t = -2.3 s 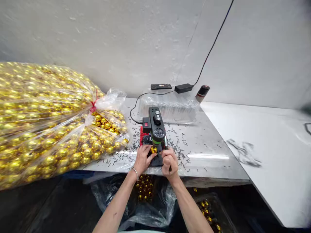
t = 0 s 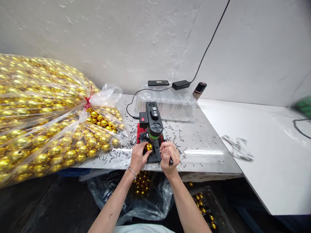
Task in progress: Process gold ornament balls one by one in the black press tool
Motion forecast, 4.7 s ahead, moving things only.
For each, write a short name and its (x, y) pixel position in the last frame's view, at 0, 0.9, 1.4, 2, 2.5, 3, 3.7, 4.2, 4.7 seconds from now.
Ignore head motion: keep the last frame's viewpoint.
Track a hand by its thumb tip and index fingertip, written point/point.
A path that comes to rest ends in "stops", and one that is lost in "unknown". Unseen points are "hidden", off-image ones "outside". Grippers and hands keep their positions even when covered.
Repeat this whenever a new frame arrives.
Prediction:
gold ornament ball: hidden hidden hidden hidden hidden (136, 145) (149, 147) stops
left hand: (150, 150)/(149, 144) (153, 149)/(151, 143) (152, 149)/(150, 142) (118, 133)/(119, 136) (121, 139)/(121, 135) (139, 145)/(138, 140) (151, 149)/(150, 143) stops
right hand: (166, 149)/(162, 159) (164, 155)/(160, 159) (169, 145)/(163, 152) (166, 147)/(162, 156) (166, 147)/(161, 156) (166, 148)/(161, 157) (166, 149)/(161, 157) (164, 154)/(159, 159) (163, 155)/(158, 159)

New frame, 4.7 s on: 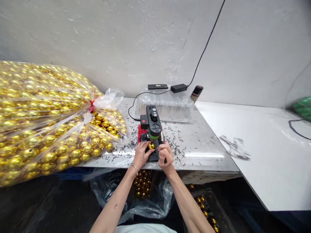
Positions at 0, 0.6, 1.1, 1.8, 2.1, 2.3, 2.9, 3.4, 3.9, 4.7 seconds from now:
black press lever handle: (165, 160) (171, 154) (169, 156) (172, 154) (172, 153) (170, 155) (166, 161) (170, 156) stops
left hand: (152, 148)/(151, 142) (128, 145)/(131, 142) (127, 133)/(125, 129) (149, 146)/(147, 142) (150, 149)/(149, 143) (150, 149)/(149, 144) (152, 149)/(151, 144) (152, 149)/(150, 143) (130, 149)/(131, 144) (120, 131)/(118, 127)
right hand: (162, 153)/(158, 157) (166, 143)/(161, 151) (165, 145)/(161, 154) (166, 143)/(163, 152) (166, 143)/(163, 151) (166, 144)/(162, 152) (164, 153)/(159, 157) (167, 145)/(161, 151) (166, 142)/(161, 149) (165, 144)/(161, 153)

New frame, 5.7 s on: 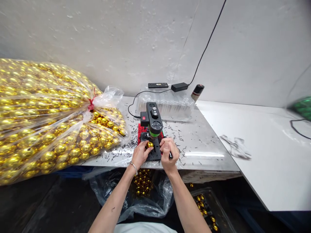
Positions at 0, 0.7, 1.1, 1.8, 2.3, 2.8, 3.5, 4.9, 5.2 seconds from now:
black press lever handle: (170, 155) (166, 160) (168, 158) (171, 152) (171, 154) (170, 154) (168, 158) (171, 154) (171, 155)
gold ornament ball: hidden hidden hidden hidden (121, 133) (146, 143) (151, 145) hidden hidden
left hand: (151, 147)/(150, 142) (152, 148)/(151, 142) (152, 147)/(151, 142) (124, 134)/(126, 136) (126, 132)/(125, 129) (149, 144)/(146, 141) (152, 148)/(150, 142) (124, 134)/(124, 136) (128, 136)/(126, 131)
right hand: (166, 144)/(161, 152) (165, 152)/(160, 156) (164, 148)/(160, 154) (167, 141)/(162, 149) (166, 142)/(162, 151) (166, 143)/(161, 151) (165, 148)/(160, 155) (167, 142)/(161, 150) (166, 143)/(162, 152)

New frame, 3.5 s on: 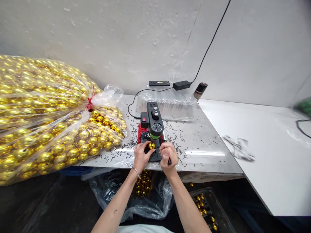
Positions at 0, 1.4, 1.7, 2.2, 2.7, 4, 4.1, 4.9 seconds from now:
black press lever handle: (169, 161) (172, 157) (172, 158) (171, 157) (171, 159) (174, 154) (176, 151) (171, 158)
gold ornament ball: hidden hidden (123, 135) (147, 146) (150, 146) (151, 145) (150, 148) hidden
left hand: (153, 149)/(150, 142) (124, 133)/(124, 136) (127, 136)/(125, 130) (151, 147)/(148, 140) (151, 148)/(151, 142) (152, 148)/(150, 142) (152, 151)/(150, 145) (123, 132)/(124, 132)
right hand: (166, 151)/(161, 157) (168, 144)/(162, 152) (168, 145)/(162, 154) (167, 146)/(162, 154) (167, 147)/(161, 155) (168, 143)/(164, 152) (169, 140)/(165, 150) (167, 146)/(162, 154)

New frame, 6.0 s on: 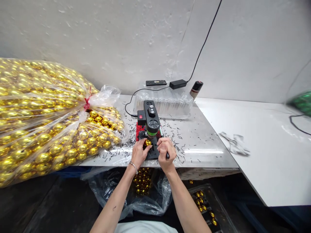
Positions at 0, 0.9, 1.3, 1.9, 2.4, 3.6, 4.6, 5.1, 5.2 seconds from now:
black press lever handle: (167, 155) (164, 158) (168, 153) (168, 154) (167, 154) (167, 155) (164, 159) (171, 148) (170, 152)
gold ornament ball: (148, 142) (150, 143) (148, 166) hidden hidden hidden hidden hidden hidden
gold ornament ball: hidden hidden hidden hidden (129, 142) (148, 144) (150, 144) (148, 151) (149, 164)
left hand: (150, 145)/(148, 139) (152, 146)/(150, 140) (151, 170)/(149, 158) (123, 130)/(124, 128) (132, 141)/(130, 137) (151, 146)/(149, 141) (151, 146)/(150, 141) (150, 155)/(149, 148) (150, 166)/(149, 157)
right hand: (163, 144)/(158, 151) (161, 149)/(157, 155) (164, 141)/(159, 149) (164, 142)/(158, 150) (163, 143)/(158, 150) (163, 145)/(158, 151) (162, 151)/(157, 155) (165, 137)/(160, 146) (165, 139)/(159, 146)

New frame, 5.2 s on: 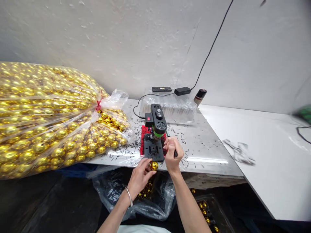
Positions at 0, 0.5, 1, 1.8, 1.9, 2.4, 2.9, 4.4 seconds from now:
gold ornament ball: hidden hidden (123, 127) (142, 149) (144, 147) (148, 145) (153, 146) (154, 146)
left hand: (155, 168)/(154, 159) (124, 129)/(125, 127) (127, 128)/(126, 124) (144, 145)/(143, 139) (144, 145)/(143, 138) (151, 144)/(149, 141) (156, 149)/(155, 144) (157, 148)/(155, 143)
right hand: (171, 141)/(166, 147) (170, 144)/(164, 150) stops

